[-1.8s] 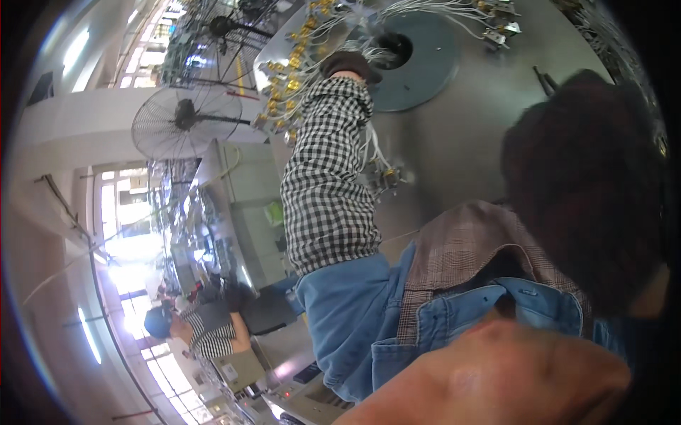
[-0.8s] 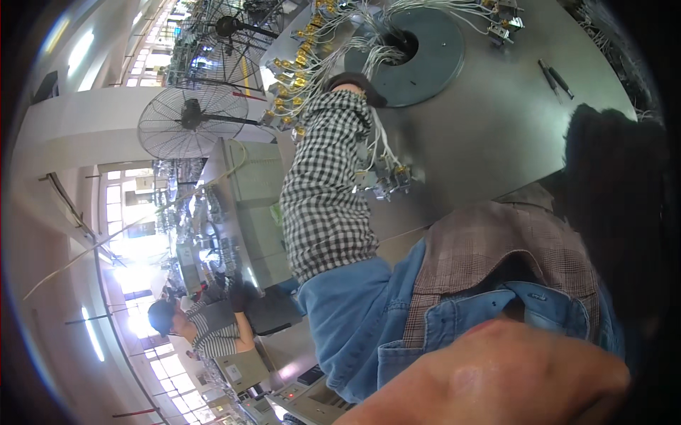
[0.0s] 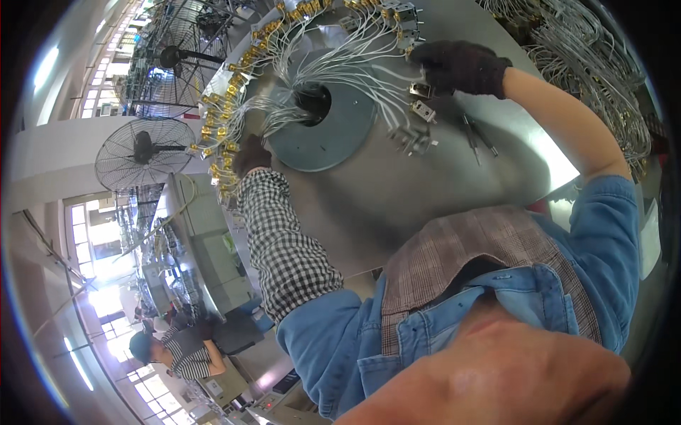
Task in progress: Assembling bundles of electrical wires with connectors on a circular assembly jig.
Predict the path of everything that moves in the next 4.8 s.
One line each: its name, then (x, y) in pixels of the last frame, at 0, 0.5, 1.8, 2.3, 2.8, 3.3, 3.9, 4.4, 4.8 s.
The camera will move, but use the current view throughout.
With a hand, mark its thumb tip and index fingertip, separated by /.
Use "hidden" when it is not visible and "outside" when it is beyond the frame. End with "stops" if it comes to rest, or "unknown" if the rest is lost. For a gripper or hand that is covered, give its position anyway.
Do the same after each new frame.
bundle of silver wires with brass and metal connectors: (298, 81) (305, 87) (304, 86) (305, 85) (299, 90) (294, 99) (293, 103) (292, 100) (298, 93)
left hand: (269, 154)/(253, 142) (414, 166)/(385, 128) (416, 167)/(386, 139) (405, 174)/(385, 150) (402, 174)/(378, 146) (403, 174)/(379, 144) (404, 176)/(383, 148) (402, 175)/(384, 149) (399, 163)/(380, 144)
right hand: (426, 82)/(413, 61) (428, 98)/(413, 73) (413, 151)/(391, 121) (434, 155)/(402, 126) (439, 154)/(413, 125) (407, 134)/(407, 112) (423, 141)/(409, 111) (412, 157)/(390, 131) (399, 152)/(392, 128)

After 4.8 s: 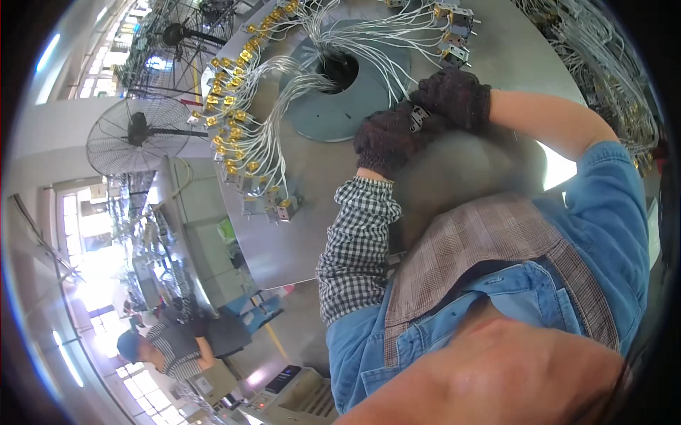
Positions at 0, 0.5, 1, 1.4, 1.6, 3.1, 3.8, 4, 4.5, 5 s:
bundle of silver wires with brass and metal connectors: (321, 55) (324, 49) (330, 50) (329, 50) (326, 53) (326, 58) (325, 60) (324, 63) stops
left hand: (428, 134)/(407, 115) (415, 140)/(397, 115) (414, 161)/(394, 117) (444, 138)/(412, 110) (441, 136)/(411, 111) (434, 127)/(411, 108) (450, 131)/(429, 104) (444, 135)/(425, 118) (439, 141)/(415, 126) (438, 139)/(420, 120)
right hand: (427, 124)/(420, 99) (418, 119)/(401, 89) (454, 124)/(423, 91) (431, 120)/(415, 95) (419, 124)/(408, 96) (435, 127)/(414, 102) (426, 69)/(414, 46) (426, 103)/(420, 86) (428, 105)/(418, 80) (439, 118)/(415, 83)

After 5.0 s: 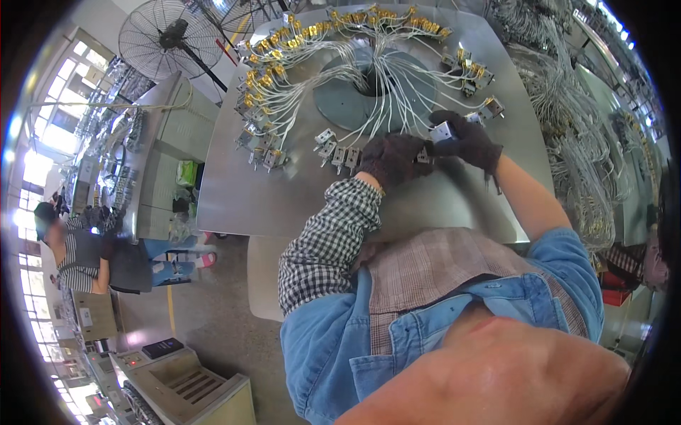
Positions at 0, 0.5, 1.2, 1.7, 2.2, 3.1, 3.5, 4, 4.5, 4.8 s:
left hand: (429, 166)/(421, 148) (425, 169)/(417, 146) (424, 175)/(415, 151) (426, 172)/(409, 152) (414, 170)/(407, 136) (433, 169)/(415, 133) (430, 172)/(420, 130) (420, 167)/(413, 126) (424, 178)/(403, 133) (458, 163)/(434, 125)
right hand: (436, 152)/(431, 121) (428, 158)/(425, 125) (444, 161)/(427, 131) (419, 169)/(420, 147) (428, 170)/(423, 128) (438, 172)/(431, 133) (432, 175)/(412, 143) (413, 173)/(405, 158) (476, 93)/(469, 69) (453, 157)/(445, 127)

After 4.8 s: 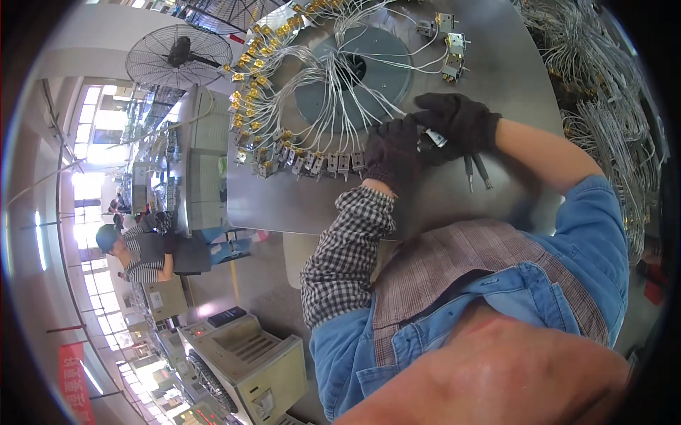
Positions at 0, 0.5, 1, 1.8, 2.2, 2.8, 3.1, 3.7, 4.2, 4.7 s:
left hand: (434, 151)/(406, 111) (422, 170)/(391, 115) (433, 158)/(403, 114) (433, 152)/(410, 124) (430, 162)/(406, 116) (442, 162)/(405, 123) (435, 167)/(407, 125) (432, 173)/(402, 122) (426, 170)/(401, 124) (429, 174)/(409, 132)
right hand: (434, 142)/(417, 111) (420, 161)/(400, 122) (444, 92)/(440, 84) (445, 109)/(440, 95) (442, 138)/(429, 121) (445, 136)/(431, 108) (445, 158)/(421, 128) (440, 173)/(408, 154) (441, 166)/(408, 140) (457, 77)/(453, 61)

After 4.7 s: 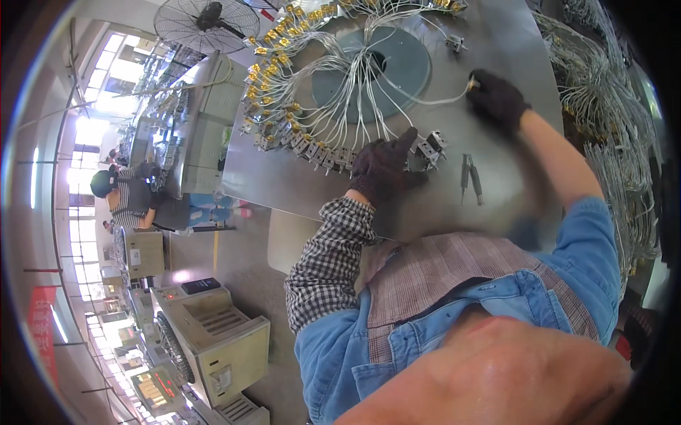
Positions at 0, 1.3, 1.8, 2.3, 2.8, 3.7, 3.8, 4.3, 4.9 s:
bundle of silver wires with brass and metal connectors: (360, 58) (340, 61) (335, 67) (334, 73) (320, 83) (319, 86) stops
round blue-grey assembly jig: (371, 70) (374, 76) (358, 94) (339, 100) (327, 102) stops
left hand: (422, 177)/(411, 133) (358, 79)/(347, 68) (339, 86)/(336, 69) (328, 91)/(321, 71) (350, 109)/(348, 108) (374, 174)/(376, 155) (364, 175)/(365, 158) (357, 174)/(355, 158) (357, 170)/(354, 145)
right hand: (470, 93)/(470, 77) (349, 190)/(358, 171) (302, 174)/(312, 151) (404, 139)/(407, 135) (396, 109)/(400, 83) (416, 142)/(429, 122) (411, 163)/(435, 139) (456, 189)/(473, 179) (414, 111)/(430, 96)

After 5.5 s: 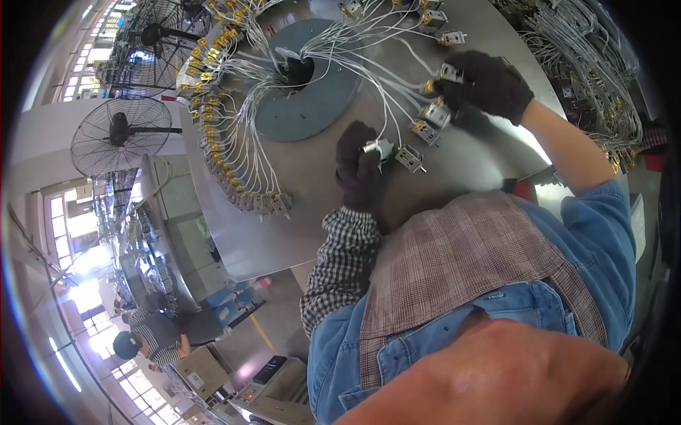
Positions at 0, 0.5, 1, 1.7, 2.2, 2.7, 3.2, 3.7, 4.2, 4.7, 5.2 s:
bundle of silver wires with brass and metal connectors: (283, 64) (286, 68) (286, 71) (287, 66) (289, 68) (290, 64) (290, 66) (293, 61) (292, 58) (292, 52) (292, 46)
left hand: (376, 152)/(357, 127) (410, 175)/(372, 140) (419, 172)/(395, 132) (428, 157)/(403, 124) (430, 152)/(404, 125) (430, 146)/(408, 120) (431, 152)/(409, 120) (431, 141)/(409, 116) (423, 135)/(402, 114) (420, 132)/(399, 111) (435, 127)/(401, 83)
right hand: (445, 78)/(451, 59) (450, 139)/(421, 88) (440, 148)/(411, 109) (434, 144)/(405, 111) (444, 140)/(403, 104) (456, 140)/(408, 106) (453, 146)/(410, 105) (454, 145)/(407, 100) (435, 141)/(406, 98) (426, 126)/(402, 90) (457, 78)/(434, 52)

